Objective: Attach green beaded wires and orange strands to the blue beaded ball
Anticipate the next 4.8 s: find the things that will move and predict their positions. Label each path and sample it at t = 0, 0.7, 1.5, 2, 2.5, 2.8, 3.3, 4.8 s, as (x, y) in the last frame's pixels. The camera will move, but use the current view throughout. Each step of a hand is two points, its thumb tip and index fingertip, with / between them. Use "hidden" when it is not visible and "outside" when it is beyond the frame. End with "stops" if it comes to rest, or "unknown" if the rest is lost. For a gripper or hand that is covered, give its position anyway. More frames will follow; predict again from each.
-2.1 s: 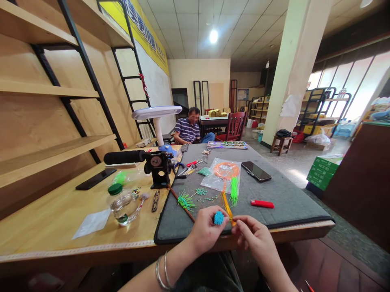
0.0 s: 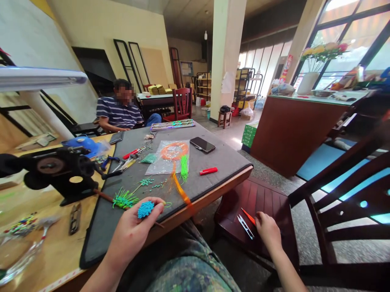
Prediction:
blue beaded ball: (146, 209) (157, 206) (162, 204) (171, 209) (175, 206) (174, 206) (170, 201) (174, 199)
orange tweezers: (249, 217) (227, 206) (182, 208) (188, 205) (191, 209) (191, 207) (188, 207) (194, 204)
left hand: (163, 205)/(162, 206) (171, 200)/(172, 205) (174, 201)/(175, 206) (180, 203)/(181, 208) (178, 204)/(180, 204) (177, 204)/(180, 204) (180, 199)/(179, 205) (185, 196)/(181, 204)
right hand: (257, 216)/(255, 215) (230, 204)/(225, 206) (185, 210)/(181, 205) (187, 207)/(183, 200) (193, 208)/(184, 204) (191, 208)/(185, 205) (191, 206)/(185, 201) (193, 205)/(189, 204)

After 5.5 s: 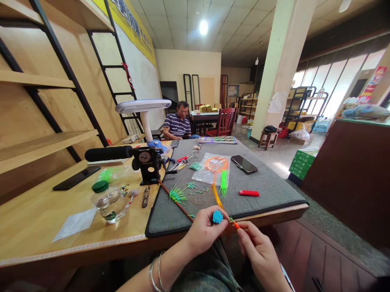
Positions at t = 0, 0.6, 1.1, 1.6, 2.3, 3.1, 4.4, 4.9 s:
blue beaded ball: (218, 217) (225, 234) (221, 234) (218, 223) (210, 222) (215, 216) (221, 219) (226, 227)
orange tweezers: (238, 228) (249, 244) (243, 241) (250, 209) (249, 199) stops
dark blue pliers: hidden hidden hidden hidden outside (283, 261) (244, 235) (246, 233)
left hand: (229, 222)/(228, 223) (238, 241)/(241, 233) (234, 234)/(232, 235) (230, 223)/(229, 228) (228, 225)/(223, 229) (233, 219)/(227, 224) (233, 228)/(231, 230) (233, 233)/(233, 238)
right hand: (238, 230)/(231, 231) (244, 244)/(238, 246) (243, 244)/(239, 251) (248, 209)/(244, 205) (314, 260)/(320, 256) (265, 263)/(268, 248) (246, 245)/(243, 238) (248, 244)/(245, 238)

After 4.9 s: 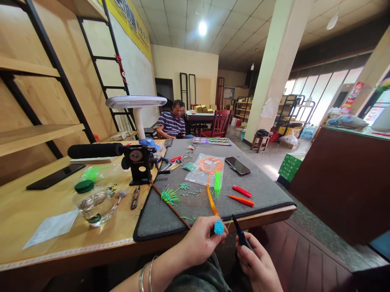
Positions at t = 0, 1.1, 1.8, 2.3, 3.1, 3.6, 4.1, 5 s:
blue beaded ball: (219, 228) (209, 234) (207, 224) (208, 228) (210, 231) (211, 230) (206, 221) (208, 217)
dark blue pliers: (241, 235) (304, 281) (299, 282) stops
silver thread snips: (277, 283) (277, 283) (272, 270) (227, 237) (233, 241) (261, 255) (269, 269) (270, 269)
left hand: (225, 234)/(225, 239) (224, 237)/(219, 241) (224, 225)/(220, 230) (224, 228)/(220, 233) (225, 235)/(223, 237) (223, 230)/(222, 236) (219, 220)/(218, 226) (217, 216)/(217, 222)
right hand: (240, 245)/(237, 239) (299, 290)/(306, 289) (271, 271)/(271, 273) (228, 247)/(224, 241) (232, 243)/(229, 254) (262, 259)/(262, 259) (266, 256)/(264, 252) (241, 196)/(235, 203)

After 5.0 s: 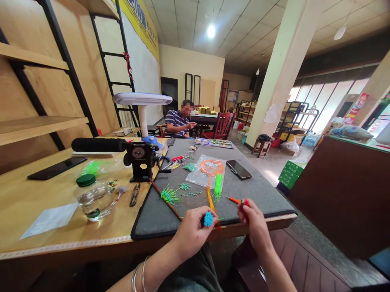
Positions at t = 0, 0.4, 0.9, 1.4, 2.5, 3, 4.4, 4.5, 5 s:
blue beaded ball: (208, 220) (214, 227) (215, 228) (214, 227) (208, 223) (208, 218) (205, 221) stops
red lighter: (246, 203) (229, 233) (229, 234) (229, 235) (259, 193) (262, 199) stops
left hand: (217, 220)/(217, 225) (216, 229)/(221, 233) (214, 230)/(220, 233) (215, 229)/(220, 232) (219, 222)/(215, 230) (220, 221)/(216, 217) (216, 226)/(216, 226) stops
right hand: (242, 201)/(235, 208) (230, 218)/(228, 236) (230, 219)/(227, 235) (228, 219)/(227, 235) (258, 193)/(258, 198) (240, 212)/(239, 202) (222, 227)/(219, 231) stops

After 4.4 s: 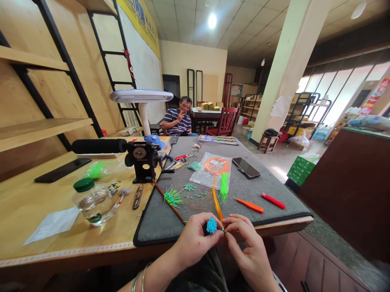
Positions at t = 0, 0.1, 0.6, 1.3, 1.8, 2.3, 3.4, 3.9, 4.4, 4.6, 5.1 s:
blue beaded ball: (211, 226) (213, 227) (214, 229) (212, 231) (208, 235) (194, 238) (182, 265) (186, 258) (168, 242) (167, 245) (165, 253)
thin brown stick: (169, 203) (169, 203) (169, 203) (169, 203) (169, 203) (169, 203) (169, 203) (170, 212) (169, 217) (168, 217) (161, 221)
bunch of green beaded wires: (172, 198) (172, 198) (172, 198) (172, 198) (172, 198) (172, 198) (172, 198) (172, 198) (172, 198) (172, 198) (162, 203)
left hand: (223, 233)/(223, 233) (223, 233)/(223, 233) (224, 234)/(224, 236) (221, 240)/(222, 239) (215, 239)/(215, 242) (203, 238)/(202, 244) (191, 256)/(189, 259) (198, 246)/(194, 248) (190, 238)/(182, 247) (189, 241)/(181, 249) (186, 248)/(177, 254)
right hand: (230, 234)/(227, 238) (229, 233)/(228, 238) (230, 233)/(227, 239) (228, 238)/(224, 241) (225, 239)/(222, 242) (220, 239)/(216, 242) (203, 230)/(198, 234) (194, 225)/(190, 227) (200, 227)/(197, 228) (198, 236)/(202, 248) (184, 244)/(186, 264)

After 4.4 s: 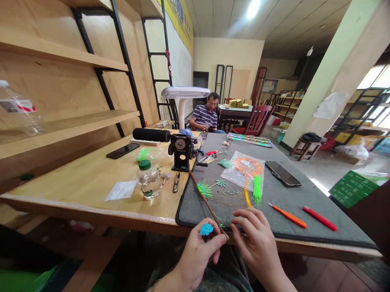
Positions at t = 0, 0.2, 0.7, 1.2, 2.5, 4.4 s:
blue beaded ball: (207, 230) (206, 233) (203, 239) (203, 236) (197, 247) (189, 197)
thin brown stick: (210, 208) (209, 208) (201, 210) (212, 209) (205, 208) (201, 208)
bunch of green beaded wires: (204, 190) (204, 190) (196, 193) (211, 194) (203, 191) (196, 191)
left hand: (228, 233)/(218, 239) (228, 236)/(217, 240) (224, 241)/(213, 244) (224, 238)/(214, 243) (220, 249)/(211, 254) (203, 198)/(196, 203)
right hand: (236, 225)/(233, 225) (234, 233)/(236, 246) (220, 236)/(219, 255) (222, 243)/(220, 264) (233, 233)/(224, 231) (210, 245)/(215, 264)

